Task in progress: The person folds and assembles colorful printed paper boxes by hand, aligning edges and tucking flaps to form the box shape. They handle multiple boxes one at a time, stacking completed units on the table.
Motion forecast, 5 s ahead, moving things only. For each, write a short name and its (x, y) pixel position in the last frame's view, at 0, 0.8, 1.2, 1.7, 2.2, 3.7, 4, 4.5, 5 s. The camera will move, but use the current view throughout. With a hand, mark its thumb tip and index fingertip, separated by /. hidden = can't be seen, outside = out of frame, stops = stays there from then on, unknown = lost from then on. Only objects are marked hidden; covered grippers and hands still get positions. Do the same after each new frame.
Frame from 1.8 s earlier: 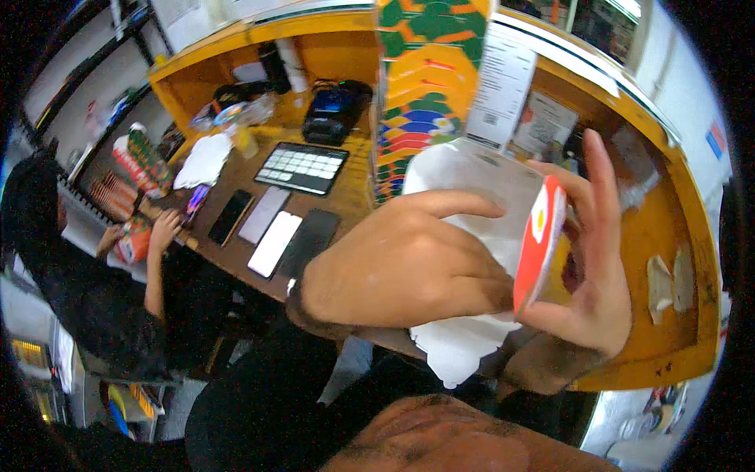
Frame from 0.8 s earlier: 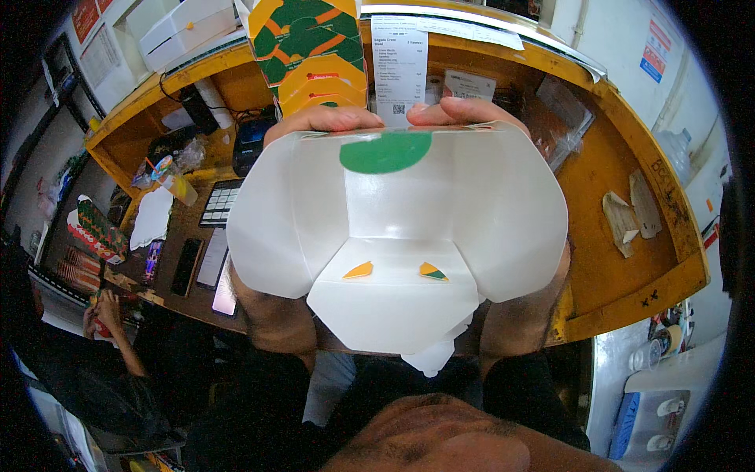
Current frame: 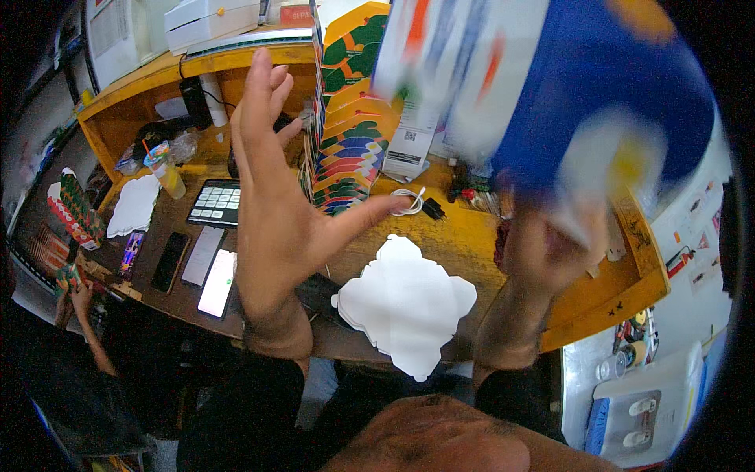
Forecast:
colorful printed paper box: (543, 100) outside outside outside outside (393, 12) hidden hidden hidden
tall stack of nested colorful boxes: (348, 118) (349, 114) (350, 114) (350, 122) (353, 109) (366, 138) (365, 133) (368, 126) (364, 126)
left hand: (395, 199)/(262, 54) (368, 197)/(279, 72) (372, 204)/(279, 72) (371, 148)/(271, 69) (381, 136)/(307, 73) (366, 146)/(326, 63) (354, 126)/(340, 78) (408, 151)/(327, 64) (401, 140)/(329, 66)
right hand: (489, 186)/(497, 149) outside outside/(416, 4) outside/(419, 7) (448, 4)/outside (389, 80)/(428, 31) (429, 21)/(460, 2) outside (407, 5)/outside

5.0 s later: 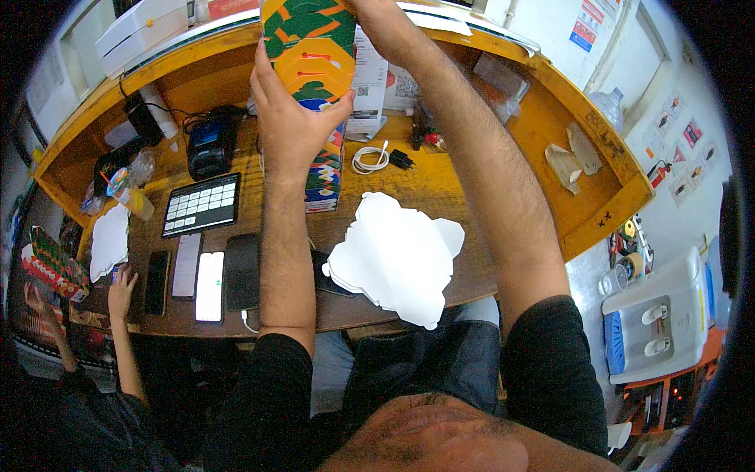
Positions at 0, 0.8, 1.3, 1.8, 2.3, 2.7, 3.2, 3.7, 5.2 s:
colorful printed paper box: (395, 256) (395, 256) (391, 252) (414, 245) (483, 189) (456, 141) (399, 108) hidden (410, 155)
tall stack of nested colorful boxes: (313, 88) (318, 99) (327, 79) stops
left hand: (352, 95)/(266, 41) (362, 99)/(246, 36) (349, 77)/(235, 24) (312, 84)/(262, 35) (359, 133)/(325, 72) (456, 214)/(430, 120) (419, 133)/(401, 95) (444, 183)/(443, 143) (401, 145)/(356, 89)
right hand: outside (438, 252)/(445, 225) (438, 252)/(445, 226) (461, 220)/(468, 214) (497, 146)/(500, 152) (485, 98)/(457, 92) (424, 149)/(420, 96) (439, 159)/(440, 110) (448, 128)/(445, 109)

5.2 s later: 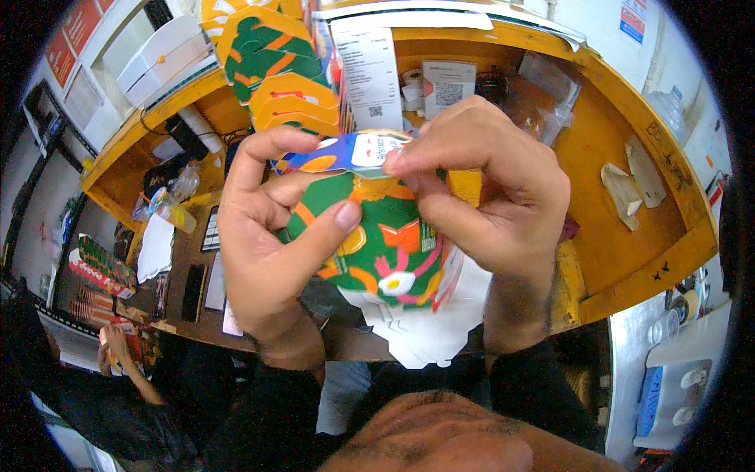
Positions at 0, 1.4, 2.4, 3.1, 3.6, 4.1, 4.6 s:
colorful printed paper box: (372, 218) (345, 208) (406, 159) (383, 158) (427, 138) (433, 150) (415, 164)
left hand: (351, 210)/(306, 138) (365, 205)/(354, 153) (400, 223)/(383, 150) (384, 206)/(370, 151) (409, 220)/(400, 180) (432, 257)/(442, 225) (467, 281)/(452, 264)
right hand: (426, 175)/(405, 157) (460, 145)/(433, 96) (494, 168)/(486, 108) (471, 170)/(436, 123) (547, 162)/(548, 112) (537, 173)/(540, 118) (527, 171)/(532, 113)

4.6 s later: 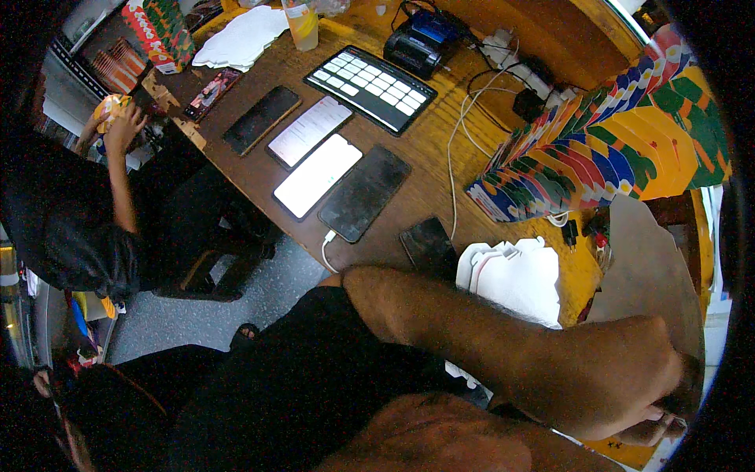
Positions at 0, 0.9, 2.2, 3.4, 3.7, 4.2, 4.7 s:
colorful printed paper box: (646, 289) (670, 278) (660, 312) (682, 312) (685, 318) (697, 318) (696, 301)
left hand: (641, 426)/(633, 400) (666, 368)/(671, 341) (639, 339)/(667, 269) (585, 399)/(683, 323) (659, 334)/(685, 254) (637, 381)/(696, 264) (633, 322)/(642, 315)
right hand: (668, 369)/(690, 341) (668, 348)/(687, 305) (684, 349)/(691, 297) (701, 317)/(720, 297) unknown

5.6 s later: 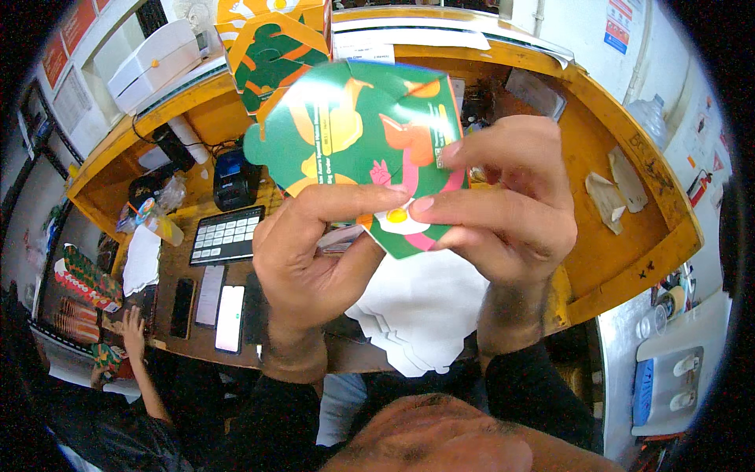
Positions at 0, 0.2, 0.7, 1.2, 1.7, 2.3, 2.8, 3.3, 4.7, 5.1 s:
colorful printed paper box: (366, 147) (351, 138) (361, 138) (349, 135) (343, 135) (334, 135) (328, 173) (343, 138) (379, 184) (354, 157)
left hand: (386, 217)/(380, 194) (382, 217)/(379, 191) (343, 206)/(276, 130) (364, 182)/(344, 139) (375, 207)/(353, 157) (384, 227)/(345, 170) (313, 238)/(303, 197) (374, 267)/(363, 177) (387, 235)/(388, 202) (369, 236)/(368, 214)
right hand: (422, 248)/(427, 201) (411, 262)/(423, 196) (423, 203)/(444, 194) (417, 214)/(451, 210) (412, 209)/(437, 184) (374, 215)/(415, 158) (379, 273)/(412, 215) (396, 228)/(401, 208) (402, 229)/(395, 132) (398, 244)/(377, 186)

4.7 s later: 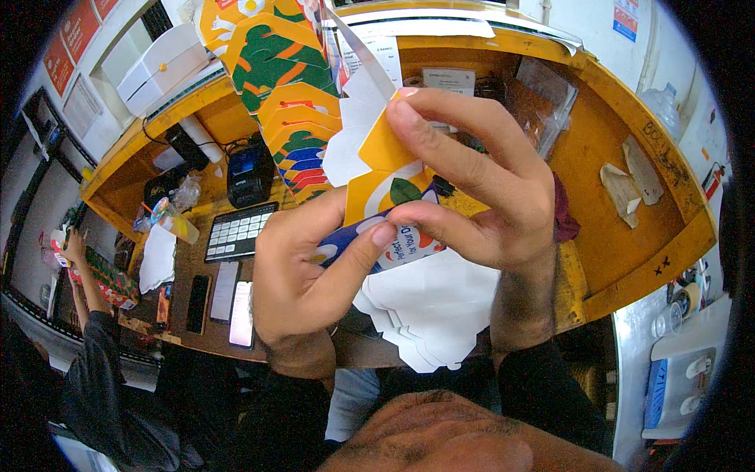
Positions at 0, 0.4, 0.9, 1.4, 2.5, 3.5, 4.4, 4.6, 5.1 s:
colorful printed paper box: (380, 177) (354, 151) (335, 155) (314, 158) (364, 169) (338, 170) (353, 169) (344, 154) (359, 152)
left hand: (390, 229)/(391, 196) (373, 230)/(369, 208) (361, 222)/(367, 184) (319, 351)/(261, 201) (318, 162)/(337, 107) (330, 200)/(295, 138) (356, 191)/(331, 124) (343, 183)/(319, 122) (375, 188)/(338, 128)
right hand: (405, 222)/(392, 123) (400, 238)/(374, 179) (413, 227)/(402, 195) (392, 245)/(376, 224) (412, 272)/(427, 227) (411, 278)/(432, 221) (413, 243)/(450, 220) (410, 220)/(441, 210) (435, 204)/(469, 216)

